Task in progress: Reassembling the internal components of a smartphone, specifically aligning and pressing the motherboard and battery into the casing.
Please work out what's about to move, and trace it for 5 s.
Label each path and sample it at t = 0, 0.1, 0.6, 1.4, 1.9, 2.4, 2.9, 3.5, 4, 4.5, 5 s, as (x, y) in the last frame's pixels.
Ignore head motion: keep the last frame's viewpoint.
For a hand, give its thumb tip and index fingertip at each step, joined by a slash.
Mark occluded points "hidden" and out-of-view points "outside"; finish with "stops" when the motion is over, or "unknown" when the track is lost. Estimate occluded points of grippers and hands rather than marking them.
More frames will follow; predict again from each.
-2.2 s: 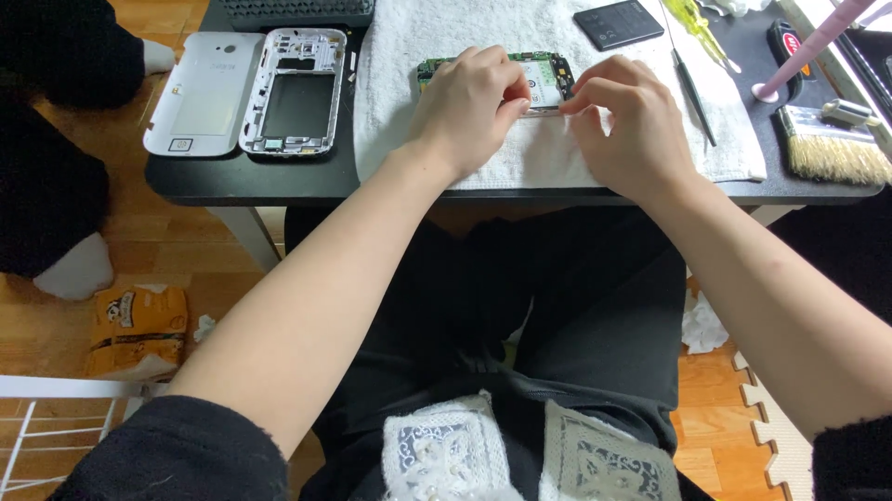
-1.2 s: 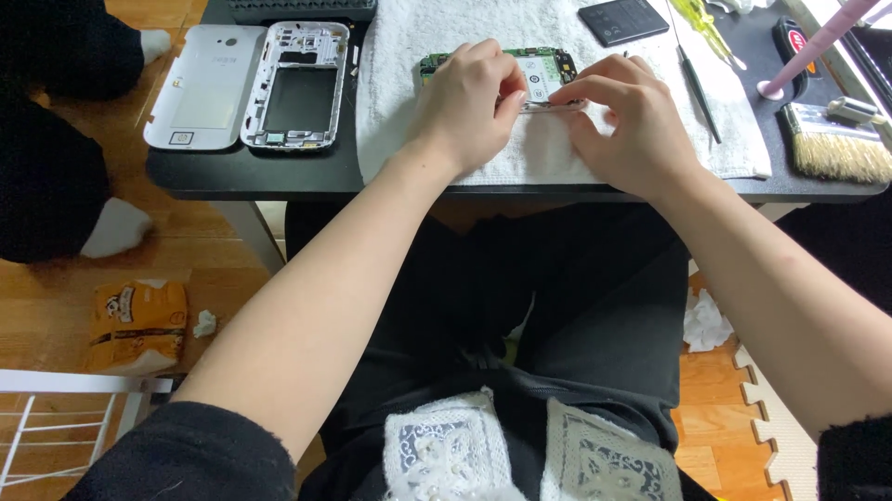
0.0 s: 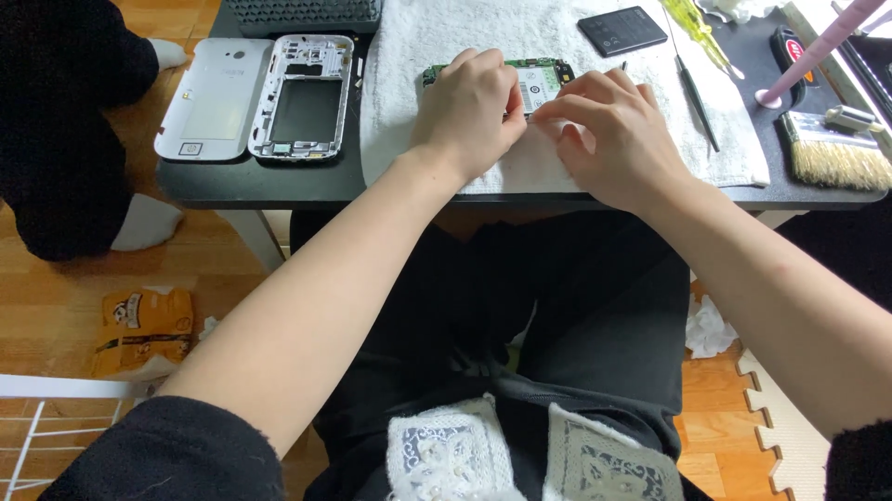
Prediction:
left hand: (514, 98)/(504, 108) (512, 97)/(503, 111) (496, 110)/(486, 120) (497, 111)/(491, 121) (498, 113)/(493, 117) (499, 118)/(488, 121) (467, 98)/(482, 101) (491, 117)/(484, 121) (484, 109)/(478, 121) stops
right hand: (562, 122)/(536, 121) (550, 123)/(535, 127) (527, 117)/(517, 122) (545, 115)/(521, 118) (546, 120)/(513, 115) (518, 125)/(520, 127) (532, 123)/(517, 124) (509, 118)/(522, 129) (509, 115)/(522, 126) (500, 109)/(525, 124) (507, 108)/(518, 121)

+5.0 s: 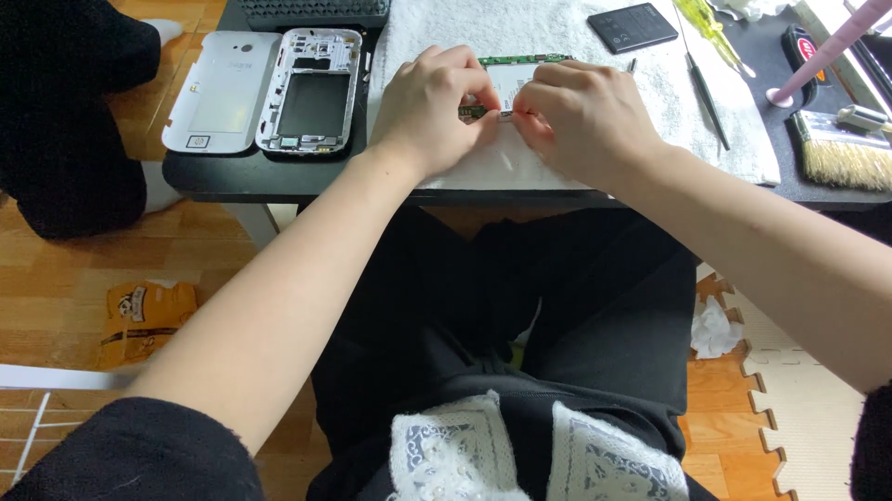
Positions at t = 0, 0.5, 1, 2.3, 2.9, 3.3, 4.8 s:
smartphone body with exposed green motherboard: (507, 85) (520, 82) (540, 76) (513, 80) (502, 83) (497, 83) (489, 81)
left hand: (493, 109)/(488, 115) (498, 101)/(487, 103) (506, 104)/(496, 97) (497, 110)/(479, 115) stops
right hand: (516, 104)/(527, 117) (527, 107)/(529, 116) (528, 109)/(523, 116) (507, 116)/(518, 122) (506, 114)/(508, 113) (511, 111)/(513, 113) (507, 115)/(525, 115)

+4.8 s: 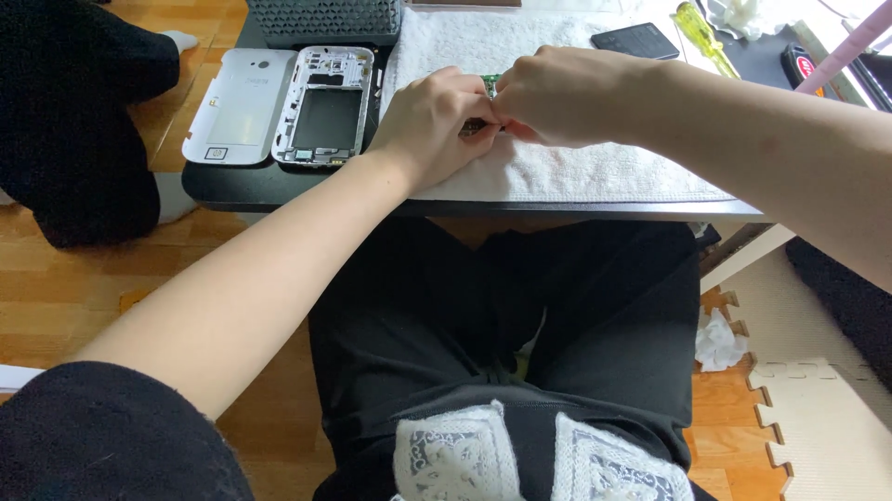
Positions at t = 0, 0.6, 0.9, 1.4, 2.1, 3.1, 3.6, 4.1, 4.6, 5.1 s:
left hand: (492, 124)/(490, 128) (492, 124)/(490, 131) (496, 128)/(490, 125) (503, 132)/(492, 128) (495, 124)/(489, 124) (489, 132)/(517, 120) (488, 134)/(511, 130) (489, 135)/(501, 135) (492, 140)/(499, 147) (492, 141)/(492, 148)
right hand: (513, 129)/(531, 129) (514, 129)/(536, 133) (507, 141)/(523, 129) (511, 125)/(524, 129) (544, 126)/(534, 119) (543, 122)/(530, 120) (539, 122)/(532, 124) stops

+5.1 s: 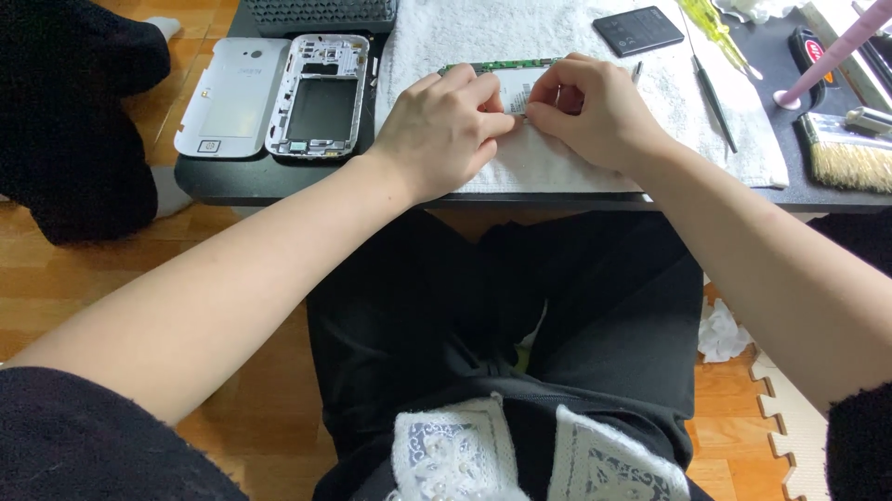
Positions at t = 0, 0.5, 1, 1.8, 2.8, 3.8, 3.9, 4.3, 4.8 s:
left hand: (490, 132)/(490, 140) (492, 130)/(499, 133) (489, 130)/(496, 128) (475, 118)/(501, 111) (463, 110)/(489, 102) (480, 100)/(492, 106) (481, 101)/(492, 108) (485, 108)/(498, 115) (492, 104)/(498, 114)
right hand: (532, 111)/(536, 113) (531, 111)/(535, 111) (528, 111)/(531, 114) (558, 117)/(547, 105) (524, 118)/(521, 120) (511, 113)/(512, 115) (519, 114)/(514, 113) (525, 119)/(516, 116) (519, 122)/(510, 116)

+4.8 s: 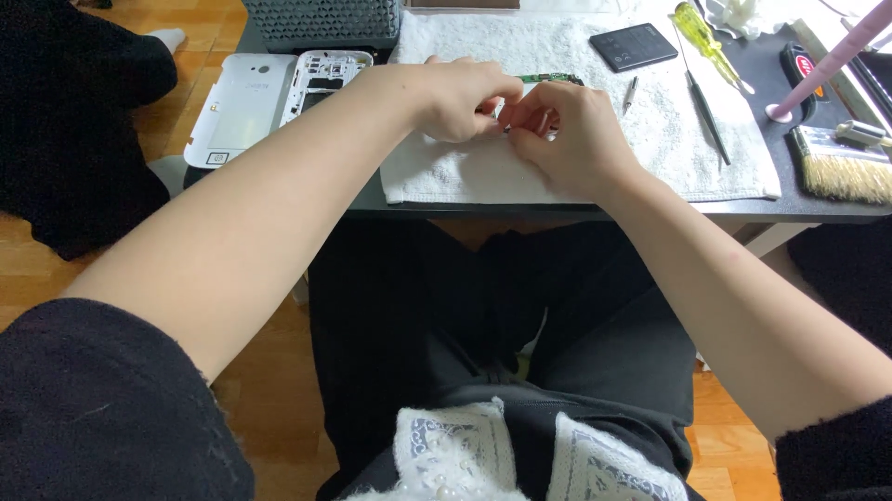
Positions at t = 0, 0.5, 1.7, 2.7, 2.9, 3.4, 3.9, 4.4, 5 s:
smartphone body with exposed green motherboard: (510, 104) (509, 105) (499, 108) (493, 106) (490, 106) (503, 100) (500, 105) (495, 105) (492, 105)
left hand: (492, 117)/(497, 126) (493, 119)/(506, 131) (451, 111)/(481, 103) stops
right hand: (518, 134)/(509, 128) (520, 134)/(511, 130) (513, 122)/(509, 130) (503, 121)/(506, 124) (502, 118)/(512, 123) (513, 125)/(510, 120) (502, 131)/(500, 133) (498, 118)/(495, 123) (504, 116)/(513, 126)

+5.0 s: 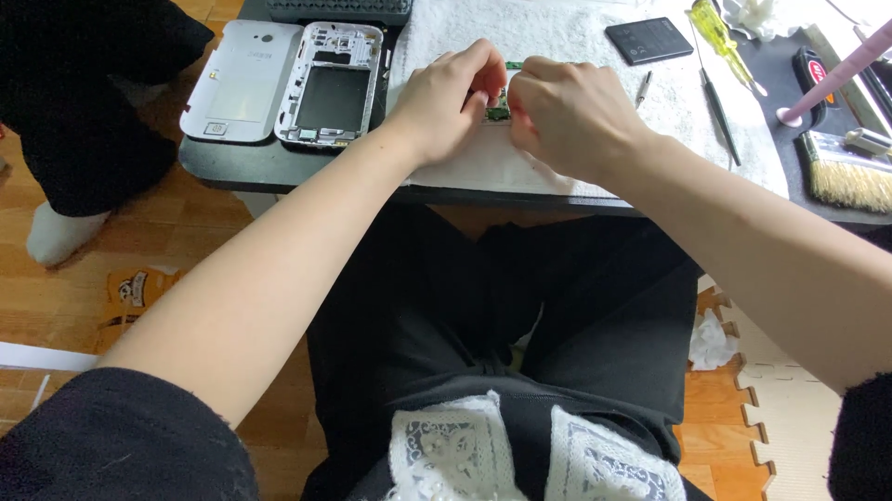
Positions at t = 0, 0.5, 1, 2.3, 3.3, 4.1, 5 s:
left hand: (470, 99)/(494, 91) (476, 97)/(495, 94) (478, 100)/(497, 111) stops
right hand: (521, 103)/(530, 114) (549, 102)/(545, 105) (526, 114)/(519, 111) (528, 107)/(520, 110) (525, 114)/(517, 117) (516, 115)/(511, 119) (522, 118)/(518, 115)

